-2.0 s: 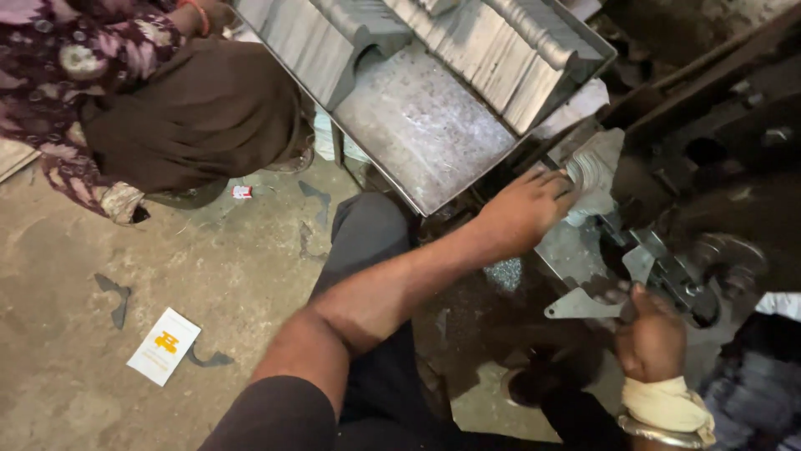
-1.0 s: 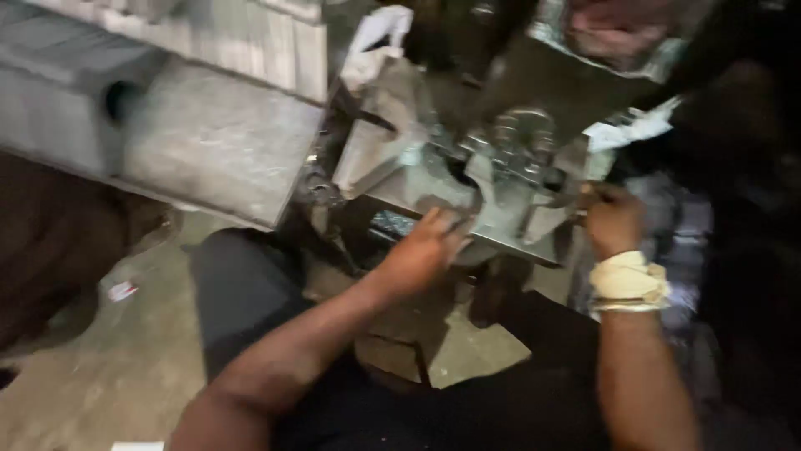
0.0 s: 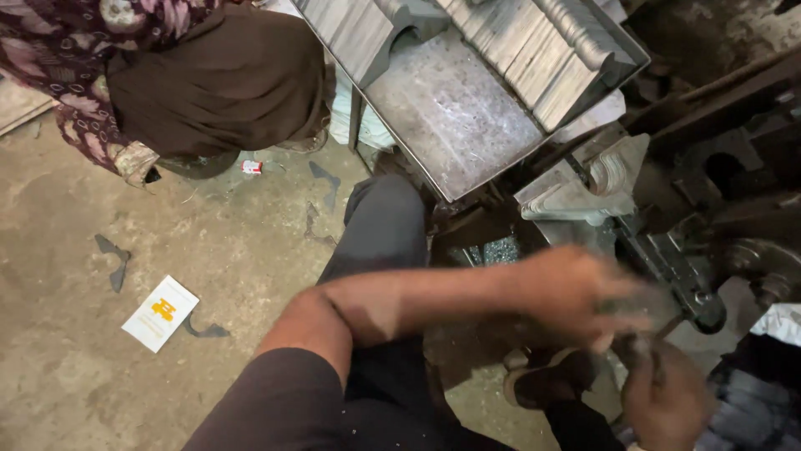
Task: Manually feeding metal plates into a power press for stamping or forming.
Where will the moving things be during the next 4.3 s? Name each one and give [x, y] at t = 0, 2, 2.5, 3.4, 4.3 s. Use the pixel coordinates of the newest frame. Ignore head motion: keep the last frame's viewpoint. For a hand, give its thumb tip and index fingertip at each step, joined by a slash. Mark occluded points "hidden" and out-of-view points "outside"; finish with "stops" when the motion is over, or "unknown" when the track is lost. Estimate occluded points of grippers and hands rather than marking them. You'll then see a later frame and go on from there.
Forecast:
grey notched metal plate: [641, 313] hidden [737, 303] stops
grey notched metal plate: [598, 190] [653, 280] [646, 284] [634, 300] [630, 305]
grey notched metal plate: hidden [614, 178] [614, 178] [614, 178] [626, 287]
left hand: [637, 330]/[657, 295] [598, 321]/[631, 305] [610, 331]/[637, 308] [596, 206]/[609, 192] [579, 301]/[625, 294]
right hand: [639, 342]/[643, 333] [751, 349]/[749, 344] [617, 322]/[635, 291] [663, 289]/[649, 302] [662, 322]/[655, 325]

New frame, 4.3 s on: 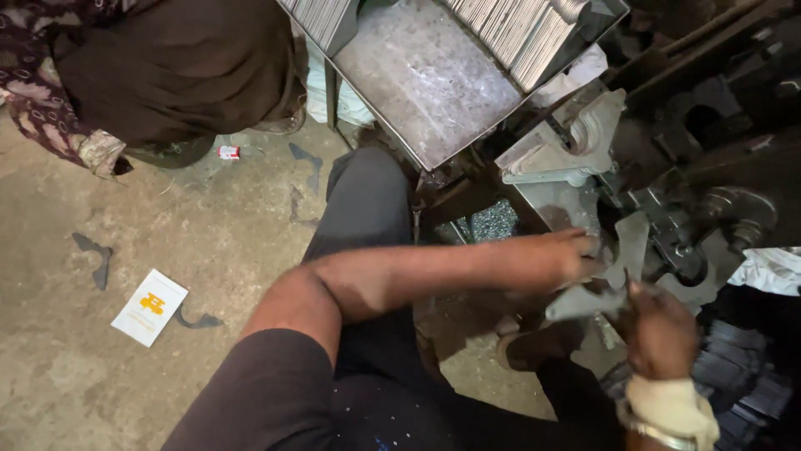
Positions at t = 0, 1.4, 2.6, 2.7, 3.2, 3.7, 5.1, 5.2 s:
grey notched metal plate: [616, 278] [717, 285] [717, 285] [717, 285] hidden hidden hidden hidden
grey notched metal plate: [607, 261] [626, 269] [612, 256] [614, 264] [677, 303] [719, 282] [737, 286] [737, 286]
grey notched metal plate: [578, 148] [578, 148] [611, 204] [616, 230] [624, 246] [628, 241] [600, 257] [599, 253]
grey notched metal plate: hidden hidden [598, 144] [598, 144] [598, 144] [598, 144] [627, 137] [632, 141]
left hand: [564, 276]/[609, 267] [607, 298]/[639, 258] [583, 233]/[616, 213] [582, 261]/[616, 244] [582, 270]/[613, 255] [583, 274]/[620, 254] [587, 172]/[612, 152] [592, 191]/[614, 173]
right hand: [647, 294]/[640, 296] [617, 296]/[620, 277] [637, 248]/[622, 257] [636, 250]/[621, 257] [695, 312]/[688, 309] [734, 283]/[747, 281] [640, 247]/[626, 249] [640, 246]/[627, 249]

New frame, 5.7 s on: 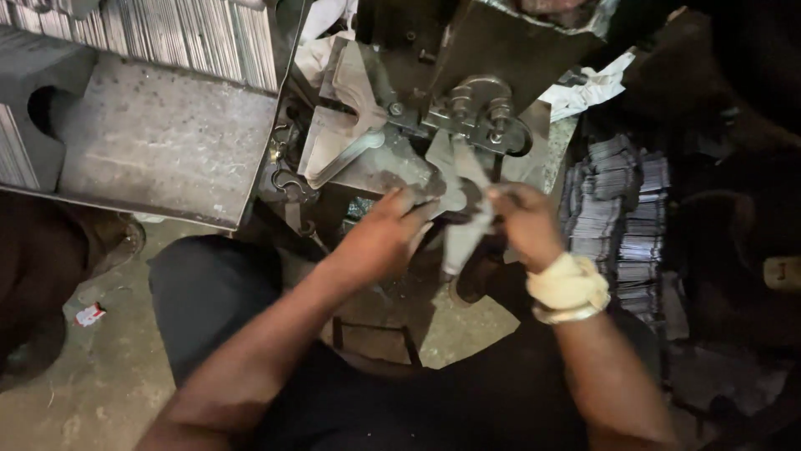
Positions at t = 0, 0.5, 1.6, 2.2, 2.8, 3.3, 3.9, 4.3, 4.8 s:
grey notched metal plate: [473, 210] [541, 145] [536, 151] [536, 151] hidden hidden hidden hidden hidden
grey notched metal plate: [444, 175] [453, 167] [451, 205] [445, 184] [531, 183] [540, 156] stops
grey notched metal plate: [360, 119] [360, 119] [360, 119] [368, 96] [455, 167] [450, 165] [446, 175] [454, 191] [450, 185]
grey notched metal plate: hidden hidden hidden hidden [364, 112] [364, 112] [364, 112] [364, 112] [372, 97]
left hand: [415, 235]/[437, 202] [432, 231]/[446, 193] [361, 158]/[359, 122] [367, 151]/[370, 128] [433, 223]/[443, 192] [432, 229]/[445, 198] [440, 232]/[448, 198] [359, 149]/[355, 117] [365, 147]/[369, 121]
right hand: [497, 191]/[490, 190] [551, 142]/[557, 136] [466, 185]/[453, 194] [463, 163]/[452, 173] [552, 180]/[549, 179] [554, 148]/[561, 141] [460, 218]/[451, 190] [468, 174]/[457, 185] [466, 164]/[456, 170]

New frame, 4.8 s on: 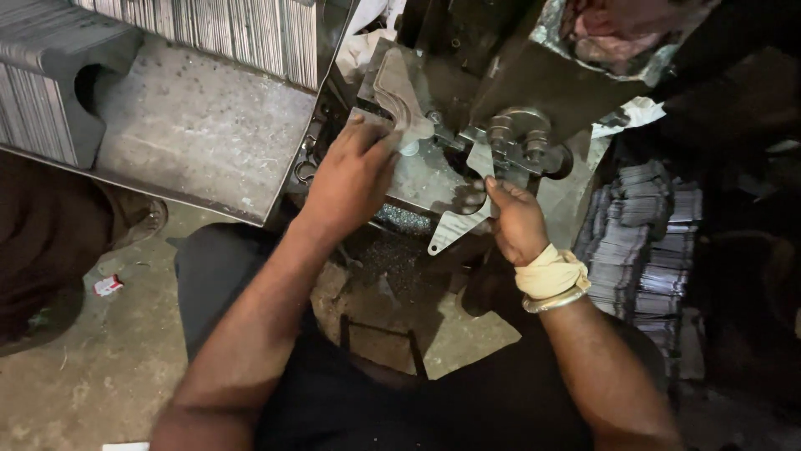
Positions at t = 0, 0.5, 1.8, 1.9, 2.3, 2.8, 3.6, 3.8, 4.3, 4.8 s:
grey notched metal plate: [473, 203] [508, 224] [573, 182] [573, 182] [573, 182] [573, 182] hidden hidden hidden hidden
grey notched metal plate: [403, 110] [477, 190] [481, 208] [463, 222] [468, 204] [469, 206] [569, 154] [571, 172] stops
grey notched metal plate: hidden [395, 121] [395, 121] [395, 121] [395, 121] [450, 175] [479, 178] [481, 178] [473, 183] [471, 195]
left hand: [390, 161]/[397, 134] [435, 243]/[458, 214] [462, 252]/[470, 214] [439, 226]/[443, 178] [382, 165]/[384, 132] [422, 229]/[434, 196] [452, 237]/[468, 206] [455, 237]/[472, 208] [459, 250]/[469, 220] [382, 163]/[382, 129]
right hand: [491, 181]/[481, 186] [535, 217]/[528, 215] [486, 239]/[484, 217] [492, 236]/[489, 224] [493, 185]/[482, 198] [489, 183]/[483, 191] [579, 161]/[587, 154] [587, 169]/[596, 164] [473, 232]/[468, 205] [489, 179]/[475, 188]

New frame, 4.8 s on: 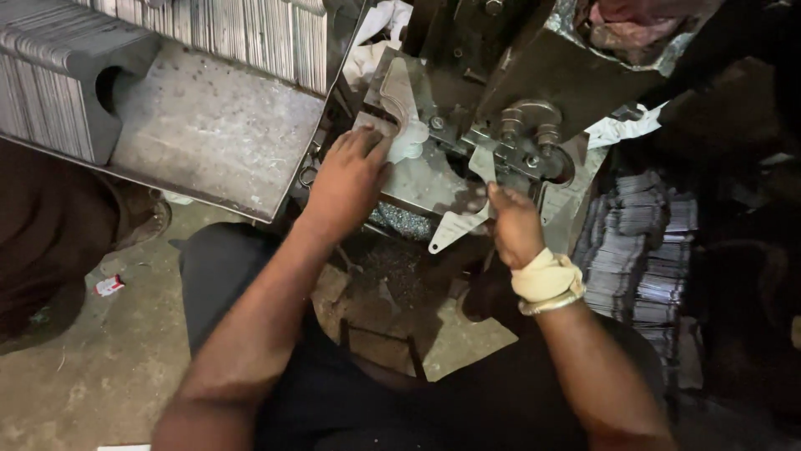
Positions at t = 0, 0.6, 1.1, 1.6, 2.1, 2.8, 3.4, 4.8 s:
grey notched metal plate: [473, 203] [476, 207] [570, 210] [577, 171] [569, 179] [569, 179] [569, 179] hidden
grey notched metal plate: [400, 113] [463, 188] [493, 195] [489, 188] [482, 186] [468, 202] [467, 203] [583, 186]
grey notched metal plate: hidden [400, 129] [400, 129] [400, 129] [400, 129] [400, 129] [457, 182] [476, 190]
left hand: [386, 169]/[386, 136] [425, 235]/[437, 208] [463, 244]/[475, 216] [454, 245]/[475, 213] [458, 250]/[471, 222] [383, 160]/[381, 131] [423, 241]/[444, 211] [457, 255]/[471, 225]
right hand: [492, 187]/[478, 196] [491, 190]/[483, 197] [593, 205]/[590, 204] [594, 175]/[598, 168] [478, 236]/[473, 208] [486, 179]/[473, 191] [485, 192]/[481, 197] [479, 241]/[473, 212]

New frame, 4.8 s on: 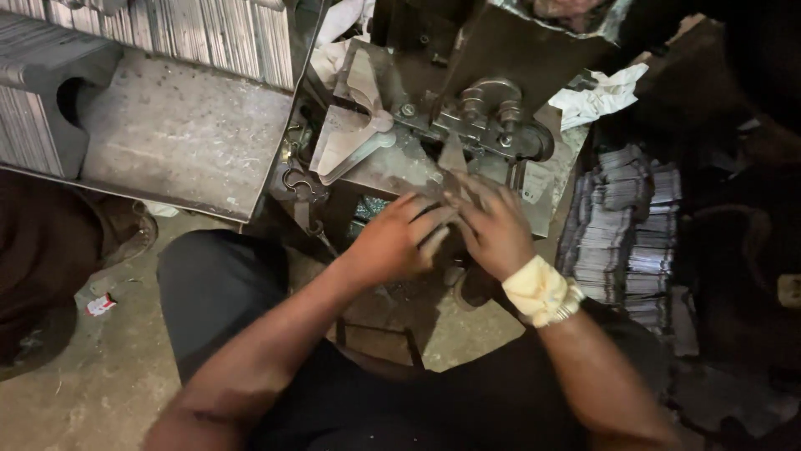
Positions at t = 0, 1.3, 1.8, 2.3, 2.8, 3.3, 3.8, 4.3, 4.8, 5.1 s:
grey notched metal plate: [453, 169] [468, 211] [557, 148] [560, 152] [560, 152] [560, 152] [560, 152] hidden hidden hidden
grey notched metal plate: [367, 116] [461, 168] [468, 159] [467, 162] [452, 185] [454, 173] [457, 177] [568, 162] [566, 140] [566, 140]
rusty notched metal plate: hidden [376, 111] [376, 111] [376, 111] [376, 111] [376, 111] [440, 171] [469, 165] [470, 168] [462, 164]
left hand: [439, 236]/[450, 205] [433, 232]/[445, 208] [439, 222]/[454, 190] [445, 226]/[458, 194] [413, 203]/[416, 160] [359, 143]/[363, 119] [408, 218]/[420, 194] [443, 224]/[459, 190] [443, 226]/[459, 191] [447, 227]/[458, 197]
right hand: [461, 221]/[452, 192] [493, 192]/[490, 194] [575, 141]/[577, 134] [490, 205]/[482, 177] [471, 218]/[467, 208] [471, 157]/[462, 166] [473, 167]/[466, 170] [592, 153]/[590, 154] [549, 162]/[551, 154] [467, 216]/[459, 181]

